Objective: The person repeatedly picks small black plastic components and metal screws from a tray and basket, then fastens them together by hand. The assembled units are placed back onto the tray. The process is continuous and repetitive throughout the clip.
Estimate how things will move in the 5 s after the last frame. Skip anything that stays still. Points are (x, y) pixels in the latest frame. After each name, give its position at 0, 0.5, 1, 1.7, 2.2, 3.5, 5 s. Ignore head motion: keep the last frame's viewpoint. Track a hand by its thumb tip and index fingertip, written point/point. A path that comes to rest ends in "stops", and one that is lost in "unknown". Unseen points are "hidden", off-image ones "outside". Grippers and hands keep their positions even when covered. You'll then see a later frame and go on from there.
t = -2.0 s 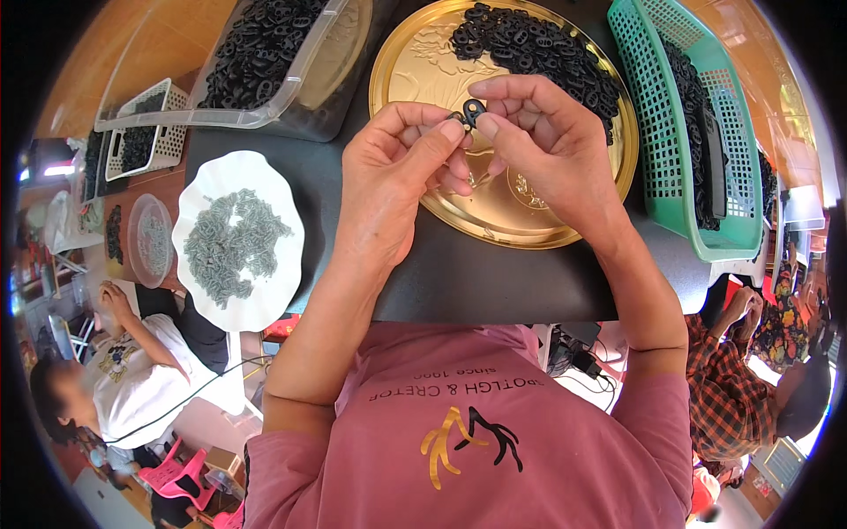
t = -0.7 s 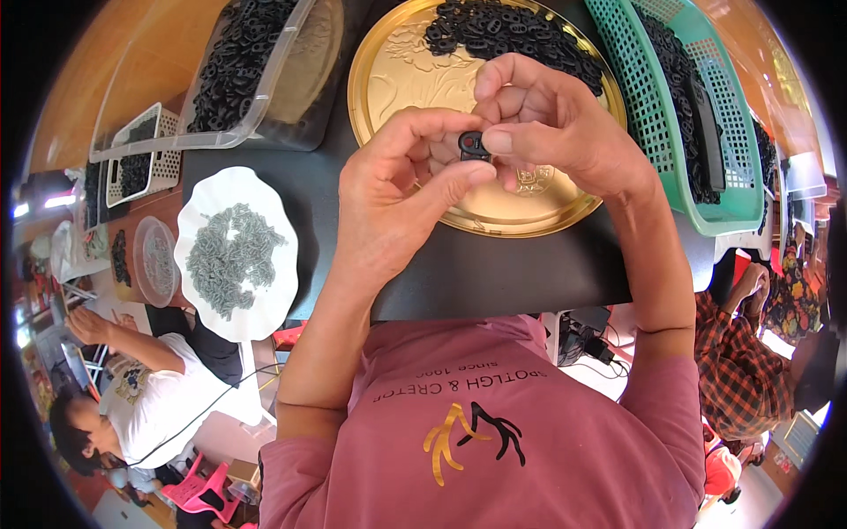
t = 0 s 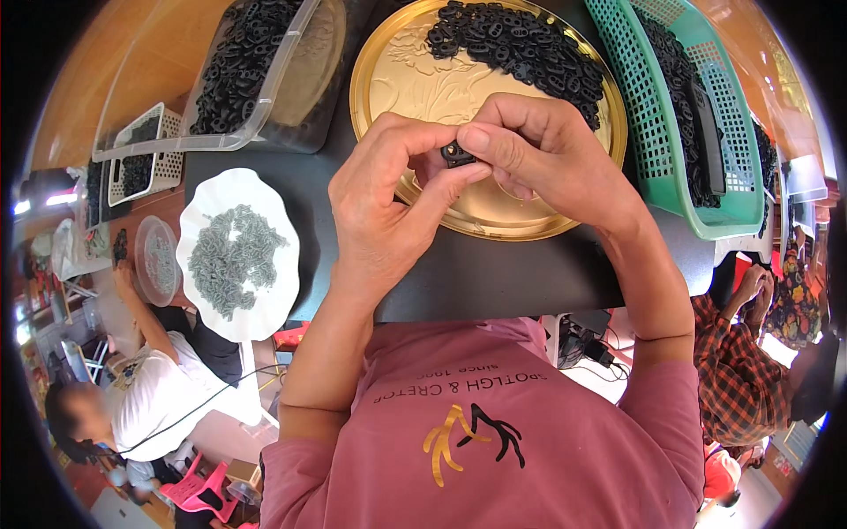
black plastic oval buckle: (458, 153) (447, 152) (581, 118) hidden hidden hidden hidden
small black plastic clip: hidden hidden hidden hidden (471, 79) (456, 122) (455, 122)
left hand: (477, 170)/(458, 137) (467, 166)/(447, 137) (479, 177)/(468, 144) (450, 143)/(445, 130) (447, 142)/(445, 131) (443, 139)/(444, 120) (437, 123)/(460, 119)
right hand: (468, 138)/(481, 170) (462, 133)/(472, 170) (619, 111)/(597, 115) (551, 125)/(545, 108) (509, 81)/(503, 71) (472, 115)/(465, 104) (472, 122)/(465, 112)

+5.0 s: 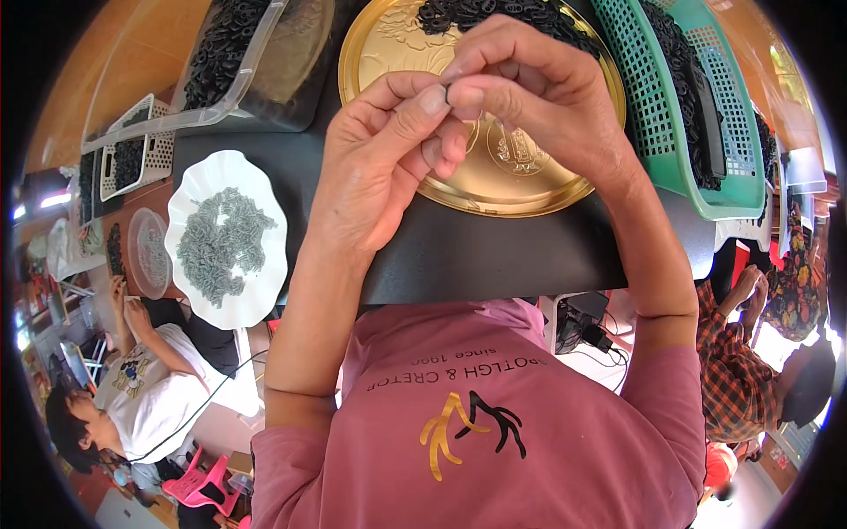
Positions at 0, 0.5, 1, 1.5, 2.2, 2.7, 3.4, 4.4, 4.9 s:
small black plastic clip: (447, 94) (403, 90) (388, 172) (394, 198) (393, 190) (390, 193) (384, 172) (418, 163) (463, 116)
left hand: (427, 91)/(452, 88) (382, 101)/(401, 88) (377, 178)/(381, 164) (384, 203)/(386, 188) (384, 195)/(386, 181) (379, 198)/(382, 185) (373, 172)/(380, 161) (404, 162)/(410, 152) (457, 120)/(459, 111)
right hand: (465, 89)/(456, 80) (479, 77)/(476, 66) (532, 131)/(528, 121) (531, 121)/(522, 114) (525, 124)/(525, 113) (512, 129)/(520, 122) (526, 96)/(525, 82) (514, 108)/(527, 105) (498, 97)/(486, 89)

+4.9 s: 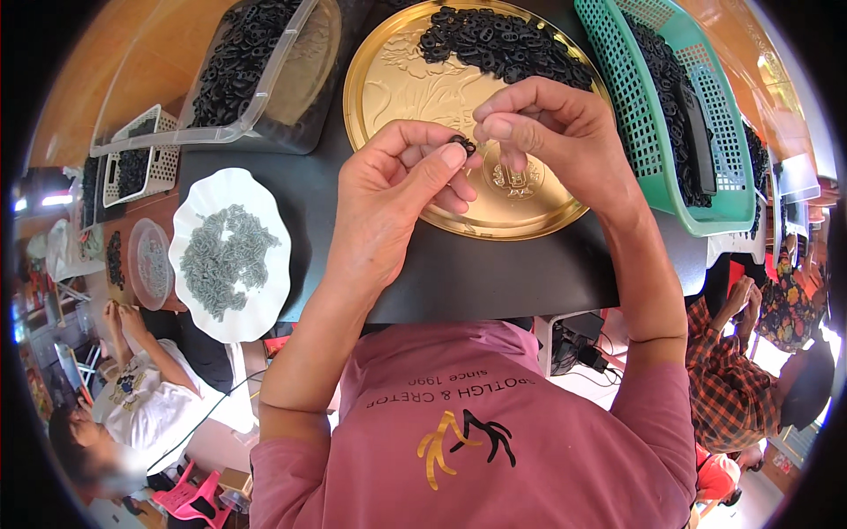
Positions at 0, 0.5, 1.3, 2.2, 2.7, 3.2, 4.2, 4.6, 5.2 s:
tiny metal spring: (478, 124) (476, 133) (474, 145) (467, 147) (463, 147) (463, 147) hidden hidden (467, 147)
left hand: (456, 148)/(457, 139) (459, 152)/(457, 140) (463, 156)/(459, 146) (465, 160)/(464, 156) (451, 152)/(450, 145) (449, 154)/(449, 148) (456, 167)/(458, 168) (458, 160)/(459, 158) (454, 156)/(455, 151)
right hand: (494, 127)/(483, 119) (480, 132)/(477, 135) (481, 136)/(482, 139) (477, 150)/(482, 147) (473, 144)/(476, 143) (482, 157)/(481, 144) (483, 177)/(486, 162) (483, 165)/(485, 155) (484, 157)/(484, 147)

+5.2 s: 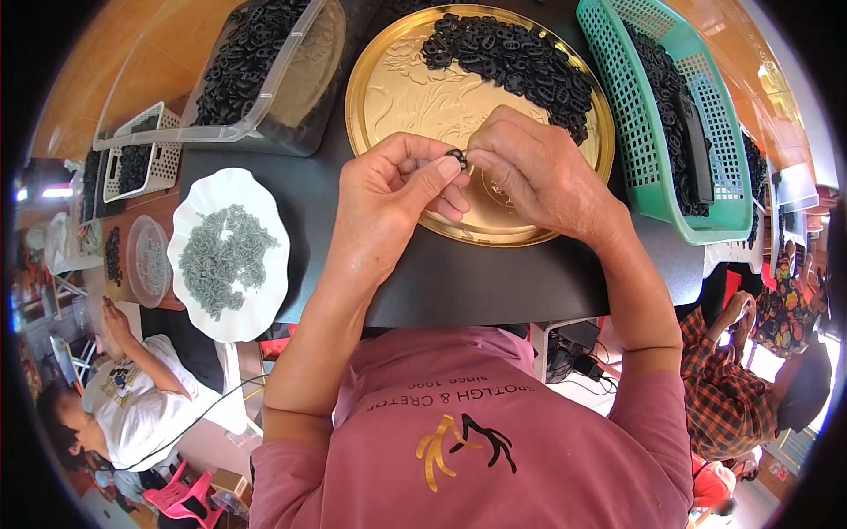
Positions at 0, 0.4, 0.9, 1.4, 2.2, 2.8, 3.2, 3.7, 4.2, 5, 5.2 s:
small black plastic clip: (457, 157) (454, 160) (438, 138) (429, 138) (433, 136) (430, 134) (437, 138) (441, 139) (442, 141) (448, 144) (449, 143)
black plastic oval buckle: hidden hidden hidden hidden (466, 107) (470, 117) (473, 115) (466, 127) (467, 128) (459, 136) (460, 135)
left hand: (453, 162)/(454, 158) (454, 167)/(455, 165) (435, 144)/(436, 140) (427, 142)/(428, 138) (427, 139)/(428, 127) (425, 136)/(427, 126) (431, 141)/(435, 133) (435, 142)/(436, 137) (438, 146)/(439, 139) (445, 150)/(445, 143) (445, 150)/(446, 143)
right hand: (482, 164)/(482, 154) (481, 176)/(477, 165) (486, 88)/(483, 82) (461, 70)/(457, 58) (481, 116)/(471, 100) (479, 130)/(468, 107) (483, 128)/(468, 102) (478, 139)/(459, 111) (477, 142)/(462, 113) (474, 148)/(457, 115) (475, 141)/(467, 115)

